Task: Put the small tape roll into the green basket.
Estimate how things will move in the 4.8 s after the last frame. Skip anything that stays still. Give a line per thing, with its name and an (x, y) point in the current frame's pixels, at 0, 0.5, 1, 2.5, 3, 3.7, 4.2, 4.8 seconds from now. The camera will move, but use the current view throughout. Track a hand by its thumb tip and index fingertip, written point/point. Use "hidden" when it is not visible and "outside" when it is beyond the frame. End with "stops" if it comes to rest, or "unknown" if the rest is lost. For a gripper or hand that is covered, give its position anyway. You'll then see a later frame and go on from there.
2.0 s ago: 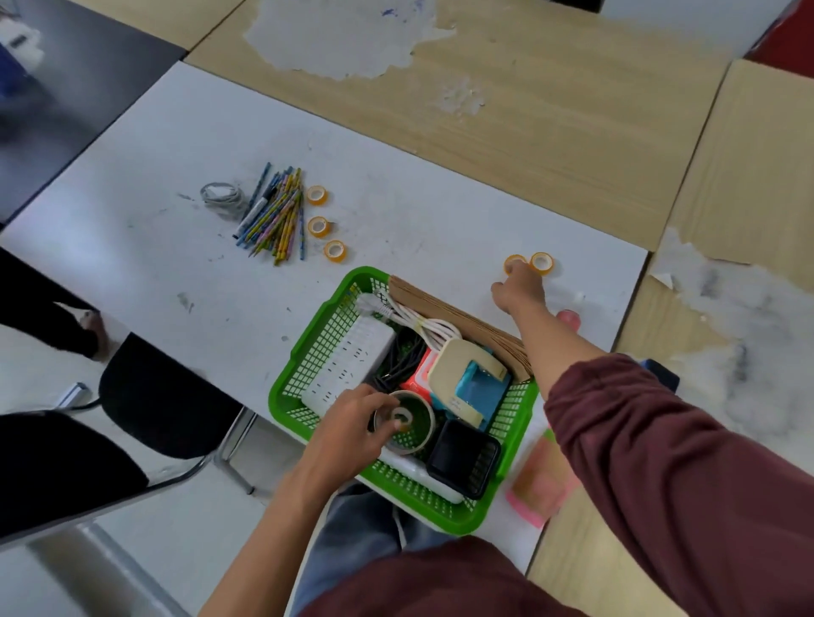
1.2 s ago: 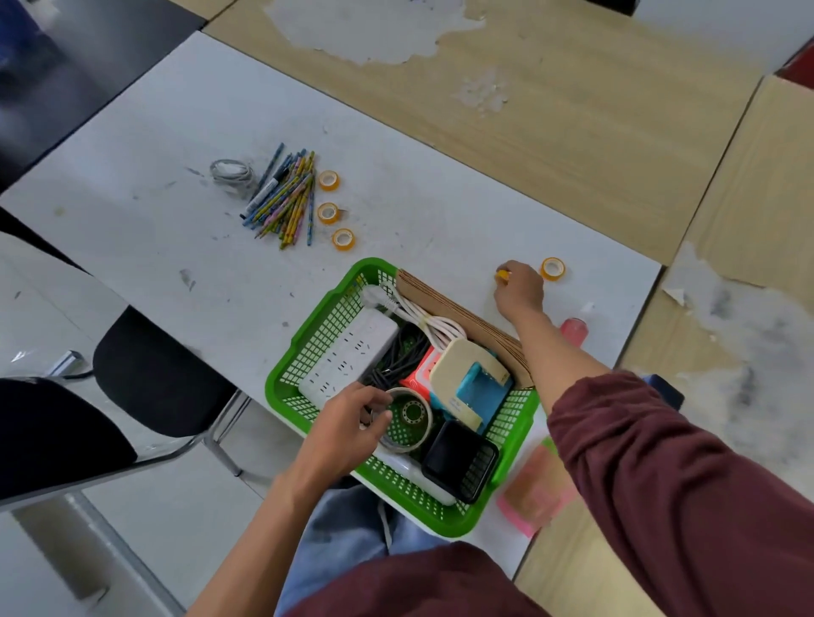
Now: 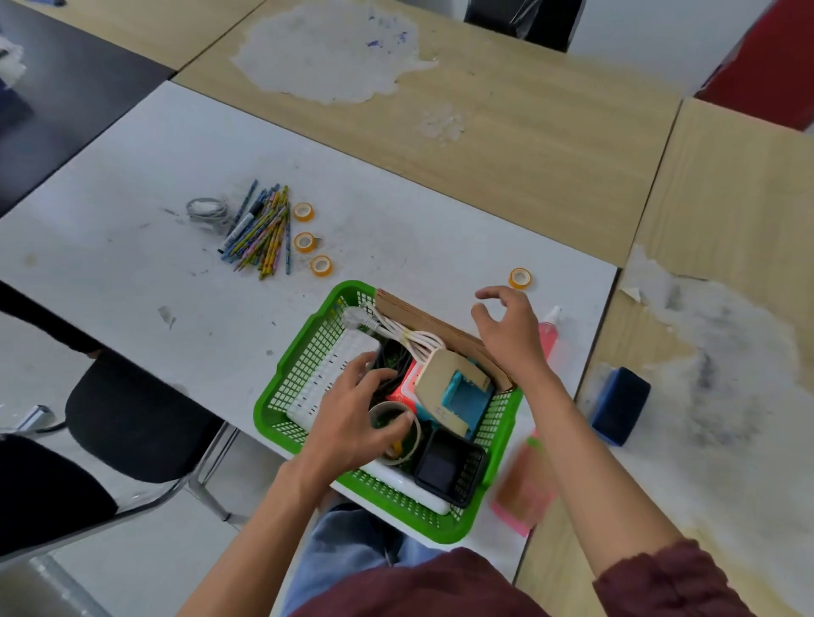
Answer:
small yellow tape roll: (520, 277) (520, 277) hidden (379, 423) (383, 440) stops
small yellow tape roll: (322, 266) (322, 266) (322, 266) (322, 266) (322, 266) (319, 273) (311, 312) (374, 394)
left hand: (411, 413)/(396, 371) (447, 389)/(426, 337) (436, 405)/(416, 355) (389, 438)/(366, 429) (324, 379)/(303, 337) (322, 398)/(284, 333) (283, 321)/(281, 316) (357, 398)/(358, 388)
right hand: (478, 308)/(474, 296) (498, 288)/(515, 263) (504, 300)/(496, 288) (396, 338)/(390, 322) (334, 296)/(328, 290) (325, 275)/(314, 270) (303, 325)/(298, 277) (395, 341)/(369, 306)

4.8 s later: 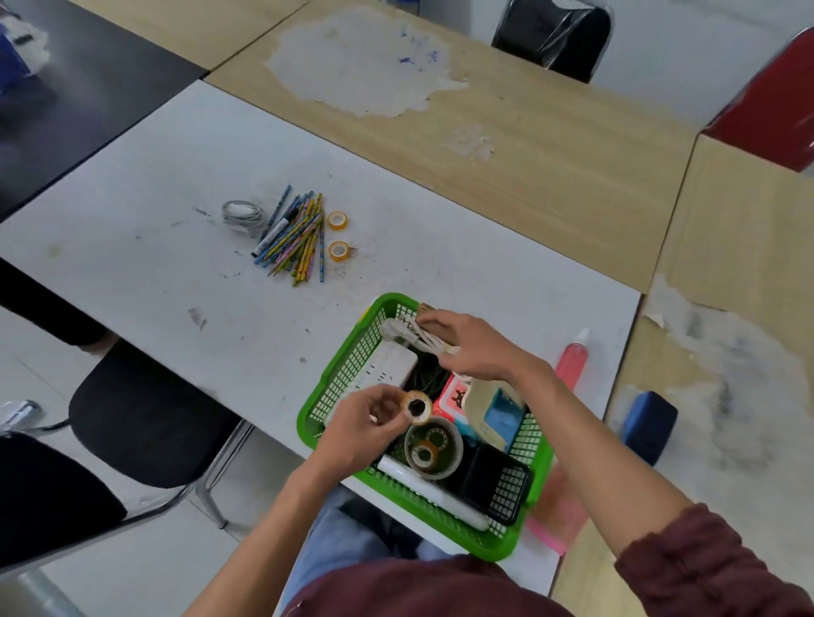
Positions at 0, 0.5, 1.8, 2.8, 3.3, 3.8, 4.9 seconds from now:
small yellow tape roll: (416, 407) (439, 444) (439, 444) hidden hidden hidden hidden
small yellow tape roll: (340, 251) (340, 251) (350, 272) (418, 433) (422, 452) stops
small yellow tape roll: (337, 220) (337, 220) (337, 220) (337, 220) (337, 220) (337, 220) (356, 267)
left hand: (412, 412)/(412, 402) (380, 380)/(372, 353) (384, 380)/(357, 316) (409, 423)/(411, 422) (366, 374)/(357, 339) (333, 384)/(345, 336) (344, 367)/(351, 341)
right hand: (445, 357)/(419, 320) (392, 302)/(376, 291) (347, 280)/(353, 266) (389, 321)/(372, 298) (389, 312)/(371, 299) (353, 271)/(346, 267) (349, 277)/(351, 260)

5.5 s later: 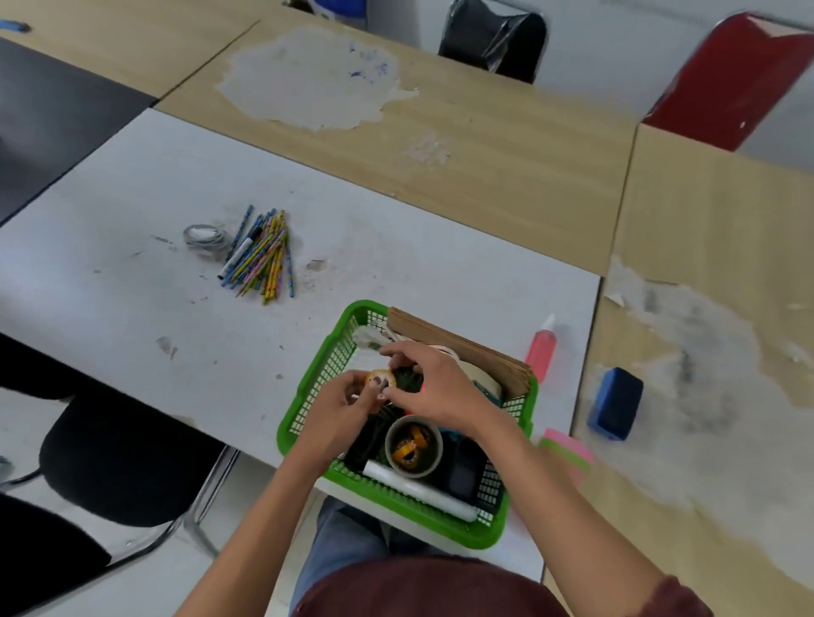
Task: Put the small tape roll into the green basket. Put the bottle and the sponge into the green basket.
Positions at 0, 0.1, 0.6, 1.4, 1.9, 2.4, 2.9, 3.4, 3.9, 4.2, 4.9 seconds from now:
small yellow tape roll: (379, 382) (392, 406) (407, 451) stops
pink cup with green band: (563, 459) (563, 459) (563, 459) (563, 459) (554, 479) (565, 417) (533, 411) (544, 415) (636, 471) (582, 478) (340, 394)
small pink spray bottle: (541, 352) (541, 352) (541, 352) (541, 352) (541, 352) (541, 352) (539, 337) (596, 370) (696, 434) (632, 440) (368, 357)
left hand: (377, 378)/(383, 385) (385, 399)/(390, 400) (403, 447)/(407, 428) (483, 449)/(474, 418) (518, 477)/(507, 442) (588, 459)/(558, 395) (553, 446)/(535, 399) (573, 452)/(548, 402) (649, 522)/(642, 456) (586, 534)/(581, 458) (352, 417)/(327, 369)
right hand: (386, 387)/(381, 352) (422, 382)/(418, 356) (453, 470)/(461, 421) (537, 443)/(547, 429) (539, 461)/(587, 451) (604, 408)/(595, 393) (534, 348)/(525, 331) (595, 373)/(650, 351) (715, 442)/(715, 434) (625, 444)/(676, 417) (342, 406)/(366, 377)

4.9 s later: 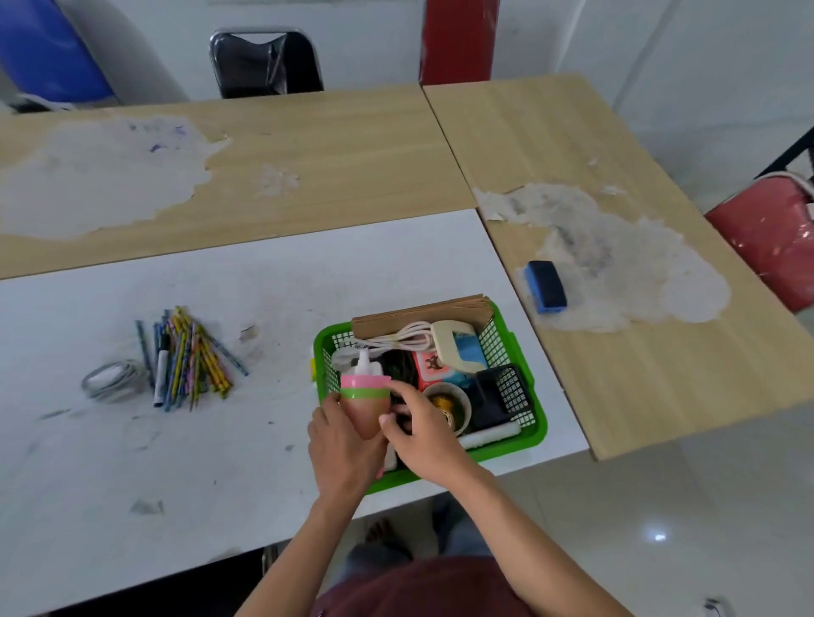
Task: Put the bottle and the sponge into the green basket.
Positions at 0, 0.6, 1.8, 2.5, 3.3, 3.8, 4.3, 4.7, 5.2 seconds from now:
blue and black sponge eraser: (546, 286) (546, 286) (546, 286) (552, 293) (493, 297) (426, 387) (412, 421) (394, 393) (395, 411)
left hand: (392, 419)/(341, 400) (373, 422)/(347, 386) (538, 350)/(525, 317) (533, 355)/(521, 338) (516, 307)/(500, 293) (437, 395)/(426, 379) (374, 426)/(370, 416) (369, 470)/(360, 417) (370, 467)/(359, 416)
right hand: (382, 413)/(382, 379) (376, 415)/(362, 401) (564, 319)/(579, 309) (546, 314)/(566, 307) (494, 334)/(503, 301) (422, 440)/(433, 329) (408, 478)/(399, 368) (402, 438)/(370, 347) (402, 454)/(375, 371)

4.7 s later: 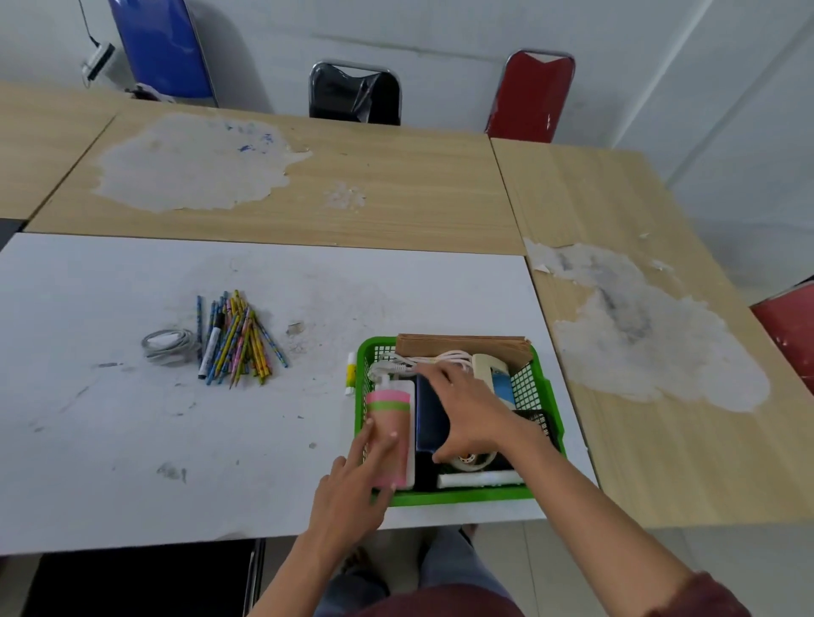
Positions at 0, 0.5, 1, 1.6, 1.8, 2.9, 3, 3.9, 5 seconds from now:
blue and black sponge eraser: (430, 412) (423, 431) (426, 434) (426, 420) stops
yellow and white glue pen: (351, 373) (351, 373) (351, 373) (351, 373) (351, 373) (349, 364) (341, 360) (370, 373) (379, 341)
left hand: (392, 482)/(393, 428) (394, 480)/(392, 427) (393, 481)/(392, 427) (398, 478)/(389, 423) (389, 481)/(391, 435) (354, 376)/(346, 378) (349, 370)/(341, 372) (373, 379)/(372, 366) (376, 343)/(376, 335)
right hand: (432, 457)/(417, 364) (424, 475)/(413, 388) (425, 478)/(414, 392) (390, 401)/(383, 364) (356, 397)/(364, 339) (353, 403)/(375, 328) (354, 401)/(376, 330) (443, 436)/(440, 416) (446, 405)/(440, 391)

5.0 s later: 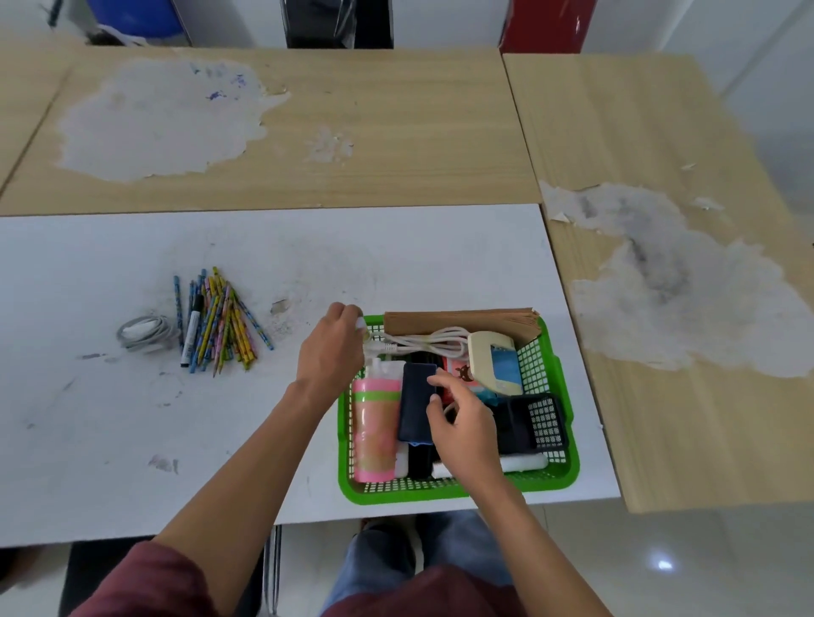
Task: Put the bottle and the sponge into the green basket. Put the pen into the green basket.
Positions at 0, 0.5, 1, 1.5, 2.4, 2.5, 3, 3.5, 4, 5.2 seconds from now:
coiled white charger cable: (145, 332) (145, 332) (145, 332) (145, 332) (145, 332) (145, 332) (145, 332) (145, 331) (219, 331) (543, 355)
left hand: (356, 328)/(357, 318) (359, 331)/(354, 329) (356, 335)/(358, 331) (353, 340)/(355, 342) (272, 366)/(280, 365) (258, 374)/(267, 373) (165, 361)/(151, 334) (146, 358)/(154, 321) (244, 333)/(221, 301) (508, 375)/(516, 334)
right hand: (434, 398)/(427, 380) (388, 359)/(377, 352) (389, 354)/(383, 354) (397, 358)/(390, 353) (296, 350)/(282, 353) (280, 350)/(268, 354) (203, 344)/(194, 347) (210, 356)/(198, 358) (246, 320)/(250, 308) (534, 369)/(545, 331)

